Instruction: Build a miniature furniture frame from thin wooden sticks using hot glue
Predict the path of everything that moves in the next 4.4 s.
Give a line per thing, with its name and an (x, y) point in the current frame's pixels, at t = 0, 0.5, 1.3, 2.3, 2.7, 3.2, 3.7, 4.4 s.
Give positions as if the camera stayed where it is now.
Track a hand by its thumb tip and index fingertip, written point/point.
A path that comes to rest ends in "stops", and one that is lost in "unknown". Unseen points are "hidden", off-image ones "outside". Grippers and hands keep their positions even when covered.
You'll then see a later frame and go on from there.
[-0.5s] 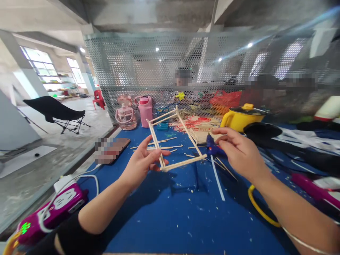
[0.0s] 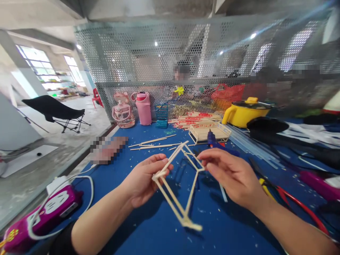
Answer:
rectangular wooden stick frame: (180, 181) (181, 162) (187, 157) (192, 157) (190, 158) (191, 158) (191, 157) (183, 147)
right hand: (208, 165)/(201, 158) (197, 171)/(187, 169) (204, 169)/(201, 155) (211, 160)/(212, 153) (211, 161)/(211, 153) (211, 161)/(211, 153) (211, 161)/(211, 153) (261, 131)/(253, 124)

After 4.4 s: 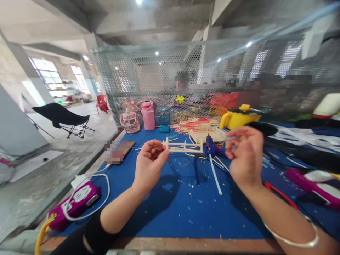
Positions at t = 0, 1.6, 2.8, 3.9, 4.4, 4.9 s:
rectangular wooden stick frame: (184, 147) (182, 185) (179, 200) (179, 199) (176, 201) (177, 201)
left hand: (169, 149)/(161, 144) (160, 159)/(161, 158) (168, 168)/(169, 149) (164, 165)/(167, 146) (171, 168)/(167, 162) (169, 168)/(173, 161)

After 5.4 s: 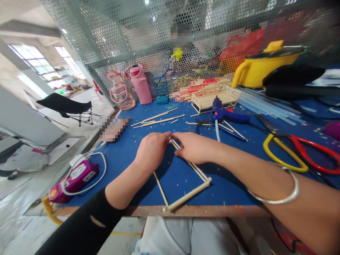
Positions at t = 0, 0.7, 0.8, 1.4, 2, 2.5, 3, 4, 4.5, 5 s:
rectangular wooden stick frame: (178, 172) (175, 171) (175, 171) (176, 171) (176, 170) (175, 170) (175, 170) (177, 165) stops
left hand: (168, 139)/(171, 134) (141, 155)/(141, 151) (143, 155)/(144, 151) (145, 154)/(148, 152) (146, 153)/(148, 153) (143, 157)/(147, 151) stops
right hand: (176, 152)/(172, 140) (176, 152)/(172, 140) (176, 152)/(172, 141) (176, 153)/(173, 148) (176, 154)/(173, 148) (177, 153)/(174, 148) (176, 154)/(173, 147) (171, 149)/(172, 143) (174, 141)/(171, 143) (174, 141)/(170, 143)

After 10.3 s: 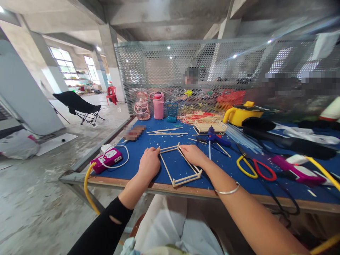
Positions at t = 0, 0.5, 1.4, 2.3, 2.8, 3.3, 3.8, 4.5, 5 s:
rectangular wooden stick frame: (179, 164) (179, 165) (179, 165) (183, 166) (177, 153) stops
long thin wooden stick: (172, 133) (172, 133) (172, 133) (172, 133) (172, 133) (170, 134) (185, 123) (183, 165) (181, 163)
left hand: (155, 155)/(160, 149) (155, 155)/(160, 149) (155, 155)/(160, 149) (153, 146)/(153, 151) (148, 150)/(146, 156) (146, 157)/(144, 149) (152, 165)/(153, 152) (156, 165)/(149, 146) (157, 164)/(150, 146)
right hand: (182, 148)/(177, 149) (182, 148)/(177, 149) (182, 147)/(177, 150) (192, 157)/(189, 159) (196, 122)/(197, 116) (180, 133)/(181, 130) (203, 138)/(201, 140) (208, 169)/(205, 169) (205, 167)/(202, 167)

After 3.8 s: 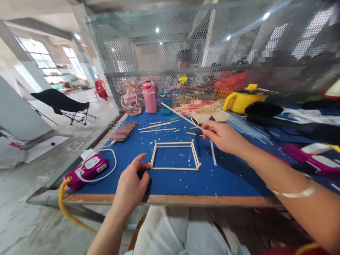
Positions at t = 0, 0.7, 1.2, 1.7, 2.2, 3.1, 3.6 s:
long thin wooden stick: (182, 116) (183, 170) (179, 168) (178, 168) (179, 167) (179, 166) (184, 156)
left hand: (145, 172)/(145, 155) (150, 171)/(140, 149) (151, 169)/(141, 148) (151, 169)/(142, 151) (151, 169)/(143, 152) (151, 169)/(148, 162) (152, 160)/(151, 159)
right hand: (204, 132)/(202, 135) (213, 172)/(209, 171) (210, 170)/(205, 169) (210, 167)/(205, 168) (209, 166)/(204, 169) (207, 167)/(202, 167) (216, 161)/(212, 161)

